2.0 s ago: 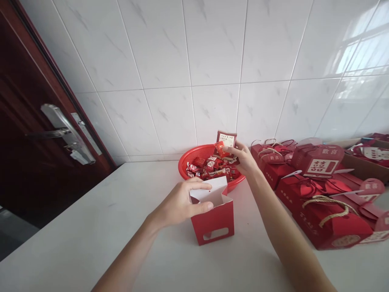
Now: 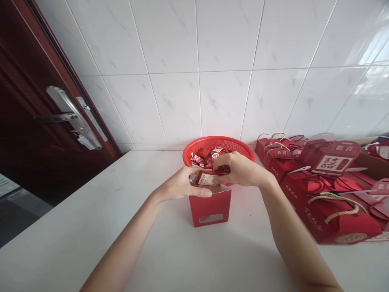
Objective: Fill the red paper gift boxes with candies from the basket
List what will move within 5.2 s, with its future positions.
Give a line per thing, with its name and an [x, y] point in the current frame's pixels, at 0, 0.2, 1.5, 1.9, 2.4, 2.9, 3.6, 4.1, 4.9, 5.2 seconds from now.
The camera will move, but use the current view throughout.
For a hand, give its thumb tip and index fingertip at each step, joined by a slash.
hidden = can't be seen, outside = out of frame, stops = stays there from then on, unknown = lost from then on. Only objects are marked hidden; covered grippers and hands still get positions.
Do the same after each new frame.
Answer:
red paper gift box with window: [210, 204] [211, 204] [211, 205] [211, 206] [211, 204] [209, 204] [213, 210] [215, 236] [221, 243] [221, 243]
handful of wrapped candies and snack packet: [208, 178] [208, 179] [211, 185] [209, 189] [211, 219] [208, 219] [212, 225] [215, 253] [223, 260] [222, 260]
left hand: [214, 195]/[219, 177] [213, 194]/[218, 174] [214, 194]/[217, 182] [212, 196]/[217, 184] [214, 191]/[219, 178] [213, 186]/[217, 174] [207, 192]/[210, 183] [206, 198]/[208, 192] [207, 207]/[210, 203] [206, 203]/[209, 197]
right hand: [213, 180]/[223, 180] [208, 184]/[220, 181] [207, 178]/[208, 180] [207, 185]/[213, 194] [209, 175]/[207, 180] [219, 189]/[216, 165] [225, 193]/[227, 198] [228, 200]/[224, 205] stops

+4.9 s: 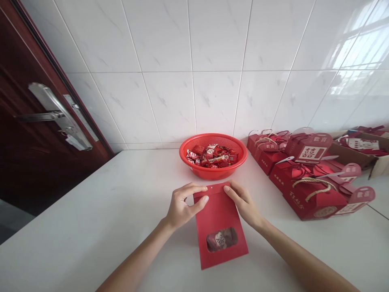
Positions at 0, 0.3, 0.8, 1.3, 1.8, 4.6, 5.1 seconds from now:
red paper gift box with window: [219, 225] [219, 225] [239, 193] outside [380, 193] [380, 177] [380, 177]
handful of wrapped candies and snack packet: [221, 239] [221, 239] [235, 207] outside hidden hidden hidden
left hand: [205, 195]/[207, 192] [204, 192]/[206, 187] [205, 188]/[211, 189] [215, 201]/[215, 201] [215, 204]/[217, 205] unknown
right hand: [223, 185]/[224, 195] [224, 186]/[222, 193] [255, 169]/[253, 176] outside outside unknown

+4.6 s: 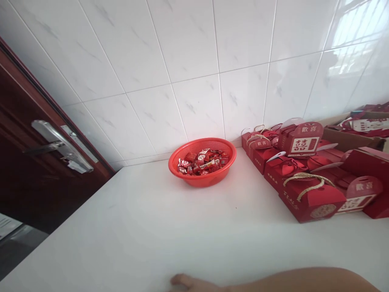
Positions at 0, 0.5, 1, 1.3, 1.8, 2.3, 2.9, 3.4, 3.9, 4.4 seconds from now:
red paper gift box with window: hidden hidden [134, 205] [185, 197] [198, 210] [206, 205] [211, 204] [209, 207] stops

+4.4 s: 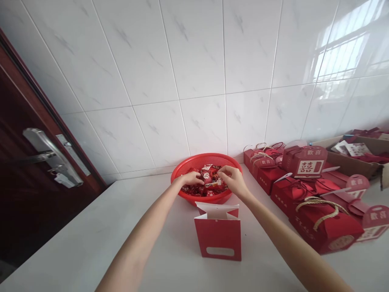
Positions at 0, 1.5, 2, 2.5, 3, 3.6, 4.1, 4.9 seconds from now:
left hand: [204, 184]/[200, 184] [195, 172]/[201, 170] [189, 188]/[191, 187] [198, 187]/[198, 183] unknown
right hand: [219, 173]/[218, 178] [218, 167]/[221, 164] [219, 167]/[223, 168] stops

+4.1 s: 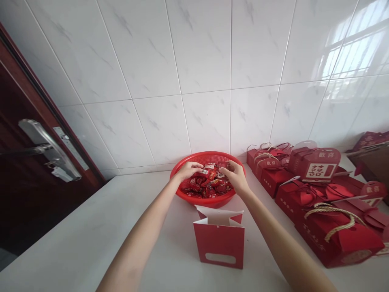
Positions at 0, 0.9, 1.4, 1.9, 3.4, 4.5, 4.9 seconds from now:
left hand: [202, 170]/[204, 169] [207, 168]/[206, 172] [197, 182]/[192, 180] [198, 187]/[200, 181] [206, 192]/[208, 189] [208, 170]/[211, 177] [210, 174]/[214, 175]

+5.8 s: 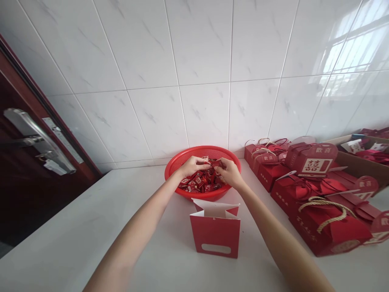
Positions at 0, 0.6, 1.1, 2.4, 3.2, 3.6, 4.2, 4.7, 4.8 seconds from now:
handful of red wrapped candies: [216, 165] [219, 163] [218, 164] [219, 161] [222, 163] stops
left hand: [212, 167]/[212, 167] [207, 162]/[210, 162] [206, 164]/[207, 166] [221, 165]/[216, 158] [199, 183]/[195, 182] [197, 186]/[197, 181] [211, 159]/[210, 155] [217, 165]/[212, 158] [217, 165]/[212, 159]
right hand: [215, 166]/[217, 168] [217, 159]/[223, 164] [217, 160]/[221, 164] [219, 158]/[222, 162] [221, 156]/[222, 158] [220, 157]/[222, 159] [221, 155]/[222, 158] [223, 154]/[223, 154] [223, 155]/[222, 154]

